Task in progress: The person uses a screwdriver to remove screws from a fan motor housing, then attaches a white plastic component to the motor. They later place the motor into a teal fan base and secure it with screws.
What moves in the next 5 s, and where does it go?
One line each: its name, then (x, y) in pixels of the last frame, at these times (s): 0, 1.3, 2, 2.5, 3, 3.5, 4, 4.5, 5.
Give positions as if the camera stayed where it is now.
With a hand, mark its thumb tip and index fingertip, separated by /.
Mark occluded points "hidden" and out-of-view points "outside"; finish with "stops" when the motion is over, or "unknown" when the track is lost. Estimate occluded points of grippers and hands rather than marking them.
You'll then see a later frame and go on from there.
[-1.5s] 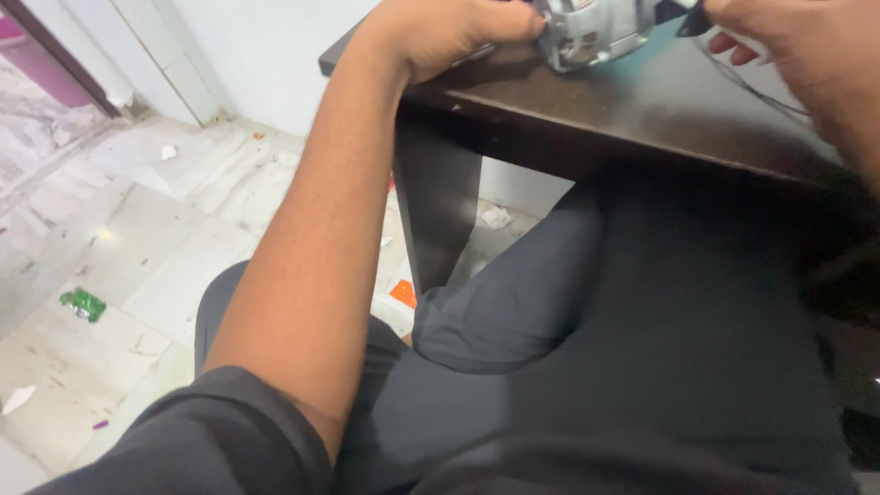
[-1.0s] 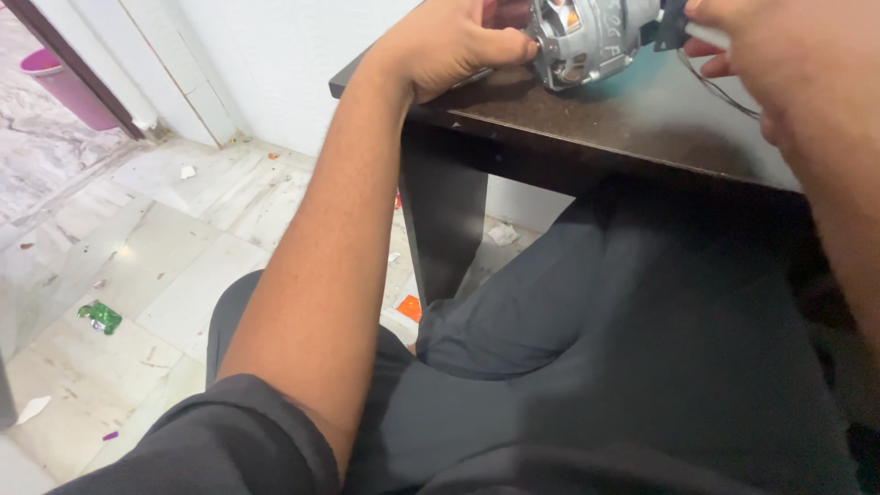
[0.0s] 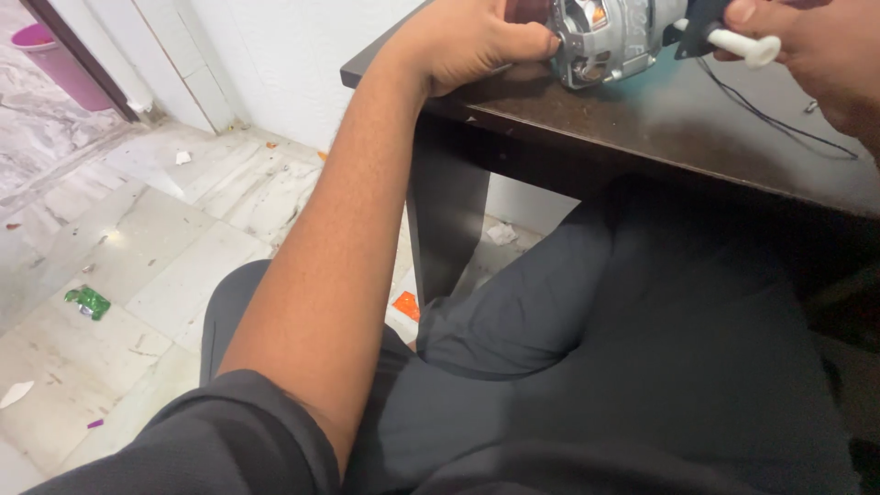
metal fan motor: (609, 37) (611, 41) (602, 32) (596, 38) (596, 35) (599, 36) (597, 47) stops
left hand: (553, 44)/(563, 16) (553, 49)/(548, 37) (542, 48)/outside outside outside outside (505, 28)/(504, 29) (499, 27)/(505, 37) (501, 35)/(509, 40)
right hand: (724, 1)/(710, 24) (720, 19)/(723, 42) (684, 12)/outside (674, 36)/(664, 4) (675, 35)/(664, 5) (676, 35)/(664, 8) (683, 32)/(671, 41) (690, 21)/(678, 56) (691, 31)/(676, 64)

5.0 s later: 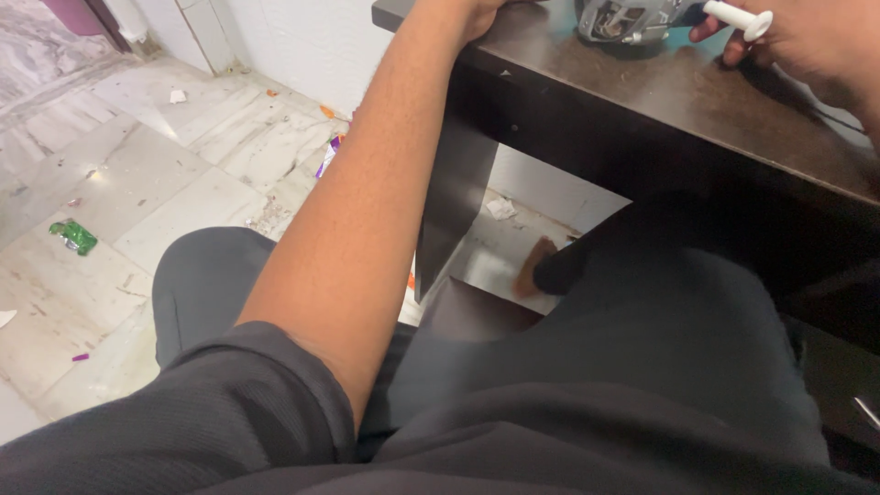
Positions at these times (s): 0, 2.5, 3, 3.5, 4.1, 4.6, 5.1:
metal fan motor: (628, 19) (627, 45) (621, 41) (618, 24) outside outside outside
right hand: (725, 3)/(704, 38) (750, 34)/(717, 62) (750, 29)/(717, 53) (727, 15)/(704, 52) outside outside outside

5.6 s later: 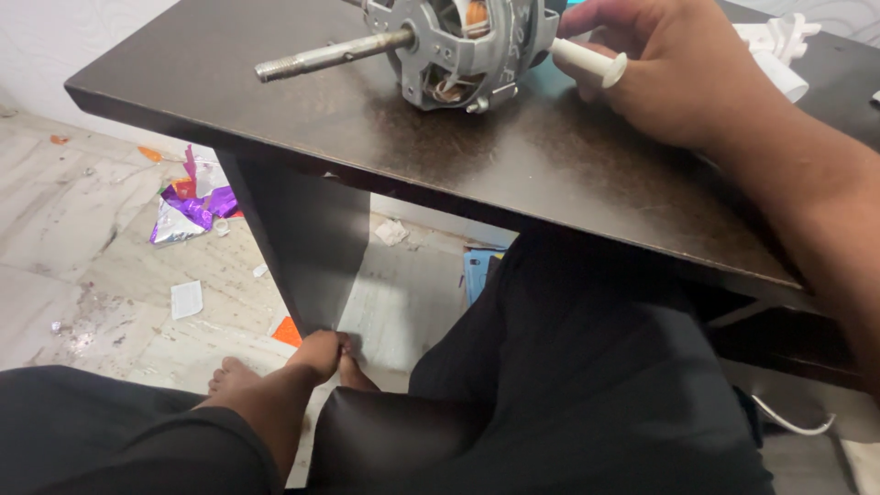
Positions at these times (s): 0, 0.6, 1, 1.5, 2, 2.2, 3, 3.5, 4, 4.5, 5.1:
metal fan motor: (461, 45) (393, 50) (299, 76) (306, 224) (327, 250) (316, 258) (410, 253) (414, 162) (386, 226) (401, 273) (436, 276)
small silver screw: hidden hidden hidden hidden hidden hidden hidden hidden (717, 72) (773, 153) (727, 218)
left hand: (341, 348)/(346, 349) (325, 402)/(332, 401) (158, 392)/(175, 379) outside (434, 43)/(421, 33) (451, 136)/(427, 117) (642, 124)/(576, 84) (658, 33)/(590, 17) outside/(621, 97) (588, 324)/(583, 110) (559, 274)/(516, 153)
right hand: (571, 56)/(566, 40) (528, 43)/(524, 9) (475, 8)/outside (461, 191)/(451, 108) (473, 194)/(459, 98) (559, 150)/(547, 97) (787, 366)/(784, 264) (831, 244)/outside (781, 164)/(766, 151) (874, 106)/(838, 106) (805, 201)/(764, 133)

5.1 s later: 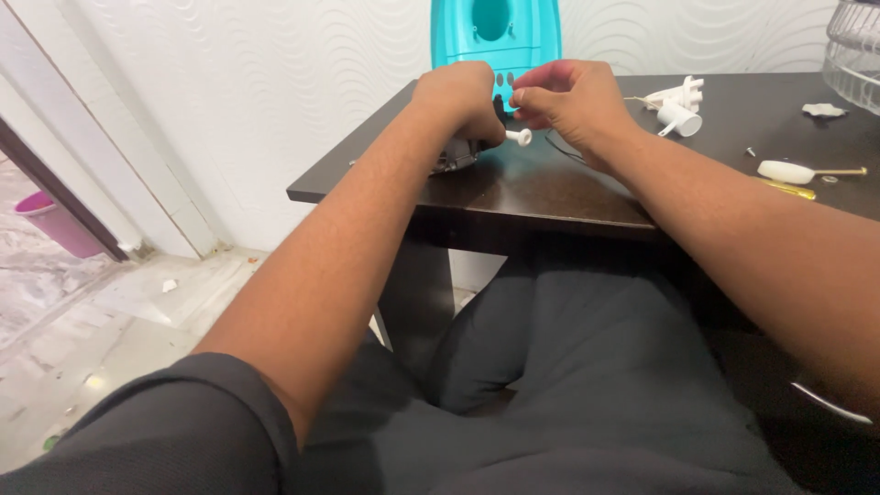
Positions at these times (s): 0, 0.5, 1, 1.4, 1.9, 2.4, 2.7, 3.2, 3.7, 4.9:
yellow screwdriver: (787, 190) (787, 190) (787, 190) (787, 190) (787, 190) (787, 190) (787, 190) (706, 179) (606, 56) (555, 107)
left hand: (489, 141)/(474, 113) (487, 124)/(461, 114) (483, 128)/(473, 121) (488, 125)/(474, 117) (492, 124)/(476, 118) (491, 125)/(473, 115) (493, 120)/(477, 116) stops
right hand: (517, 95)/(518, 89) (510, 103)/(508, 100) (504, 112)/(506, 108) (509, 110)/(514, 110) (508, 114)/(517, 109) (525, 97)/(527, 95) (695, 106)/(689, 102) (721, 189)/(743, 178) (592, 58)/(603, 51) (550, 98)/(564, 102)

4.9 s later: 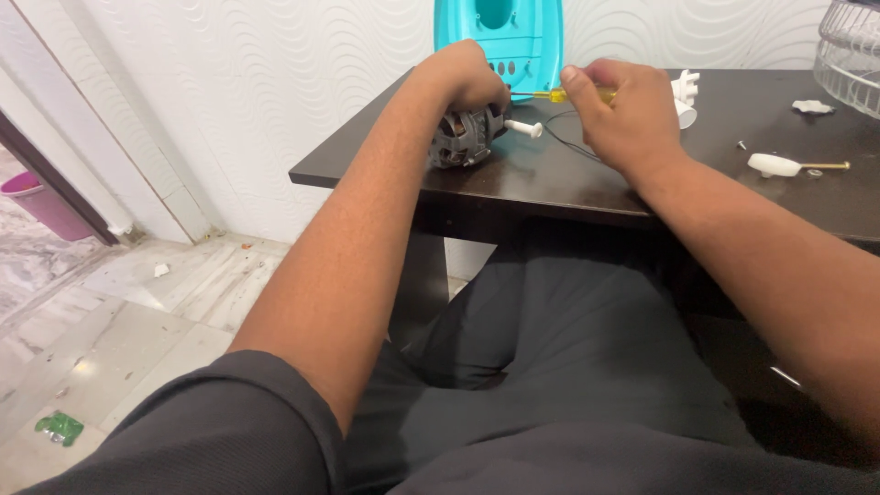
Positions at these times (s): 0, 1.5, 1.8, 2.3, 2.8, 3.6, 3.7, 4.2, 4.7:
yellow screwdriver: (567, 95) (558, 94) (565, 88) (548, 83) (560, 76) (565, 58) (564, 59) (551, 77) (658, 57)
left hand: (502, 105)/(479, 96) (499, 100)/(482, 94) (491, 98)/(479, 95) (492, 81)/(475, 86) (487, 85)/(469, 88) (486, 80)/(465, 73) (486, 83)/(466, 80) (483, 82)/(464, 70) (466, 53)/(443, 60)
right hand: (562, 85)/(575, 90) (558, 91)/(572, 86) (560, 100)/(573, 80) (560, 85)/(557, 101) (559, 92)/(573, 81) (573, 77)/(587, 66) (574, 74)/(587, 69) (545, 88)/(562, 81) (653, 71)/(662, 58)

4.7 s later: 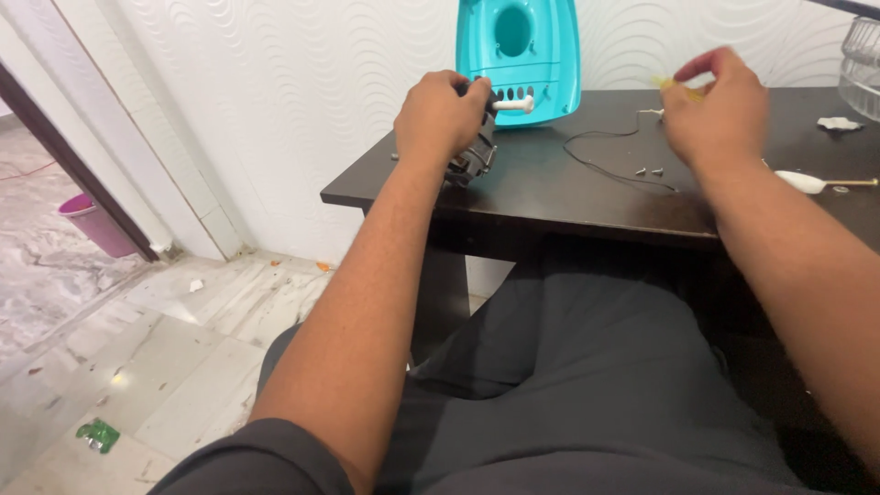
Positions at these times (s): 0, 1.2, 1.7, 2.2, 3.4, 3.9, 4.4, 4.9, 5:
yellow screwdriver: (677, 88) (679, 155) stops
small silver screw: (657, 170) (657, 170) (657, 170) (658, 173) (500, 121) hidden hidden hidden hidden
left hand: (485, 79)/(462, 85) (488, 75)/(482, 93) (479, 74)/(478, 88) (489, 74)/(485, 93) stops
right hand: (673, 91)/(683, 78) (661, 173)/(667, 161) (689, 155)/(685, 144) (672, 169)/(669, 164) (510, 115)/(508, 111) (507, 120)/(509, 112) (508, 125)/(512, 120) (542, 112)/(550, 119) (588, 108)/(591, 100)

